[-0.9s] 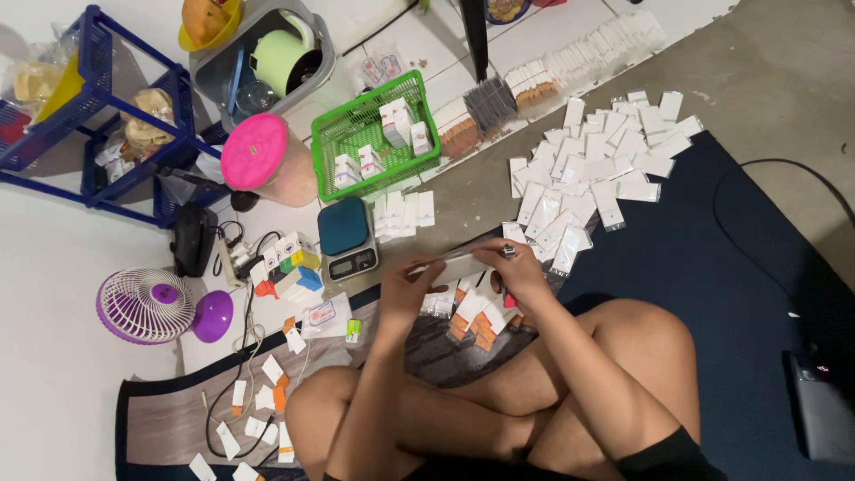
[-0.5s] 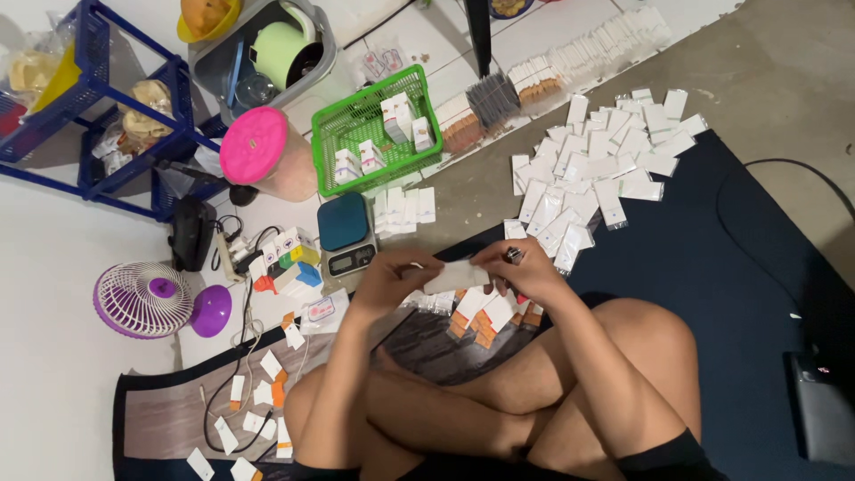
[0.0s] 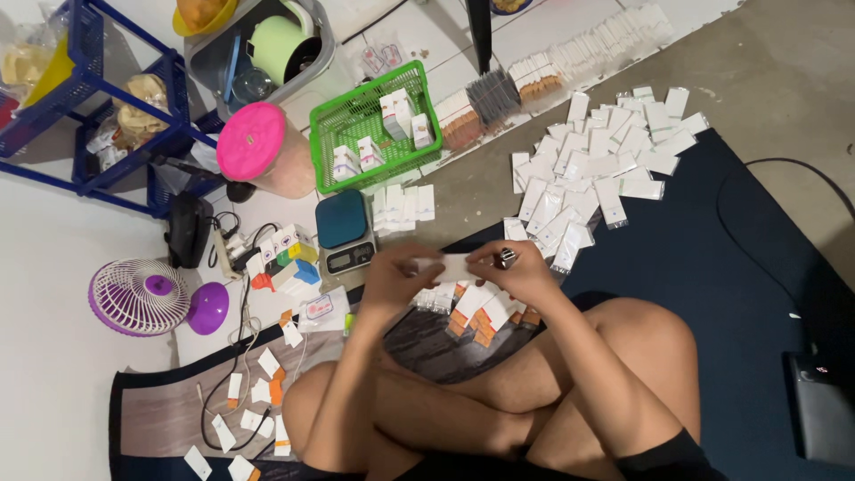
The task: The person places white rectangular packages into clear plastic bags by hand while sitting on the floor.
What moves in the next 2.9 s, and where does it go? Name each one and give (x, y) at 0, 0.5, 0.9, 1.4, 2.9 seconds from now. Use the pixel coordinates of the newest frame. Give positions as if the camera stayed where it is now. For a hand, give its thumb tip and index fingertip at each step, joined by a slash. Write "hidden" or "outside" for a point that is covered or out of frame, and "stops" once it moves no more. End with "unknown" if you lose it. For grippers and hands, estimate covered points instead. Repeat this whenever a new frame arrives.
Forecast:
white rectangular package in clear plastic bag: (452, 269) (447, 257) (447, 252) (452, 261) (466, 277)
left hand: (443, 264)/(443, 249) (449, 257)/(449, 263) (422, 246)/(428, 253) (437, 242)/(436, 241) (473, 269)/(466, 265)
right hand: (469, 263)/(468, 255) (467, 266)/(463, 261) (463, 264)/(463, 260) (471, 255)/(471, 233) (477, 260)/(480, 251)

